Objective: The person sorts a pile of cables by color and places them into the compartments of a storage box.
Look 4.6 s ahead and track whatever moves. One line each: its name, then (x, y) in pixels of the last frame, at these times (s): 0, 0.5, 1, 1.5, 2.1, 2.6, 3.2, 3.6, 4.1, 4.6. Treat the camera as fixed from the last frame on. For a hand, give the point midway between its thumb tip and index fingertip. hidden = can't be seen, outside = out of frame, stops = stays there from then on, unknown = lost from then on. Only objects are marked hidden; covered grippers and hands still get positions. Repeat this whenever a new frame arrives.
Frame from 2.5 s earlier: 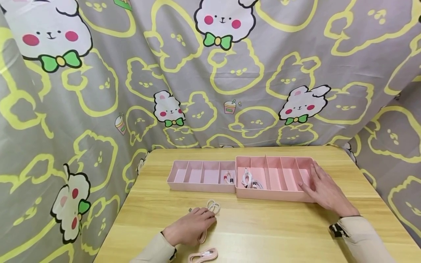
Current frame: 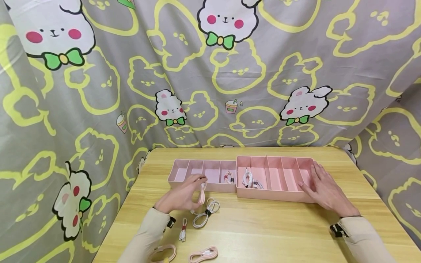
coiled pink cable: (202, 194) (204, 187) (204, 182) (204, 178) (205, 175) (207, 174) (208, 174) (209, 175) (214, 175) (214, 175)
left hand: (204, 193) (205, 185) (206, 180) (206, 175) (207, 172) (209, 172) (210, 172) (211, 173) (210, 172) (205, 174)

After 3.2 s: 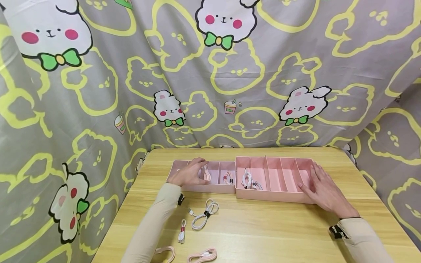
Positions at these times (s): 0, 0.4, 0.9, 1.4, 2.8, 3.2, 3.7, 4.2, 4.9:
left hand: (209, 173) (210, 174) (209, 173) (204, 175) (208, 209) (209, 210) (210, 210) (209, 209) (208, 206)

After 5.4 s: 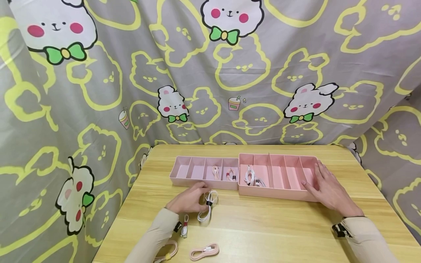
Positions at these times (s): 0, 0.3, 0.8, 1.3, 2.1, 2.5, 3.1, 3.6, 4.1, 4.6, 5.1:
white cable with black strap: (208, 205) (209, 203) (211, 201) (215, 197) (225, 187) (230, 183) (236, 177) (245, 172) (254, 170) (264, 169) (274, 168)
left hand: (209, 200) (211, 198) (214, 196) (217, 191) (226, 181) (232, 176) (239, 172) (246, 167) (256, 165) (266, 163) (274, 167)

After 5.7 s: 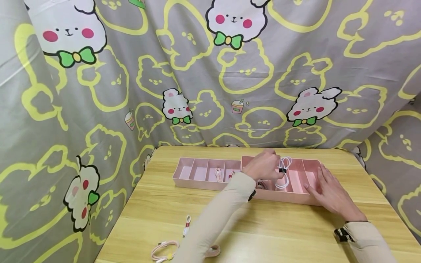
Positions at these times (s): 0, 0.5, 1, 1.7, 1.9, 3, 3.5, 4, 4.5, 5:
white cable with black strap: (283, 172) (283, 173) (283, 172) (284, 175) (284, 174) (283, 173) (280, 183) stops
left hand: (280, 173) (279, 175) (280, 175) (282, 176) (282, 176) (281, 174) (282, 171) (273, 164) (252, 164) (226, 172)

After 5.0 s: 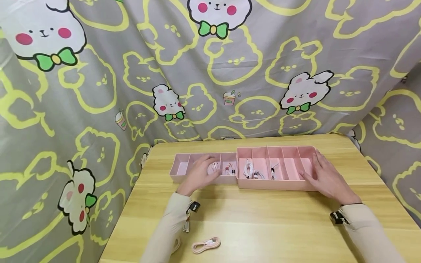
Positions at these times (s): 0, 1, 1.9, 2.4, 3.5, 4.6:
small white cable with red strap: (186, 226) (186, 226) (186, 226) (185, 221) (188, 217) (201, 201)
left hand: (220, 167) (194, 201) (188, 225) (188, 223) (190, 219) (204, 202)

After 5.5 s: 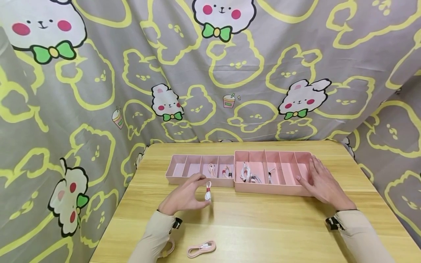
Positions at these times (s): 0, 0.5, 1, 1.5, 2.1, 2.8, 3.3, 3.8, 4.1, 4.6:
small white cable with red strap: (208, 191) (218, 184) (233, 179) (247, 172) (260, 170) (276, 170) (283, 171) (287, 172) stops
left hand: (210, 192) (220, 185) (235, 180) (249, 173) (263, 171) (280, 171) (288, 173) (290, 175) (291, 176) (289, 179)

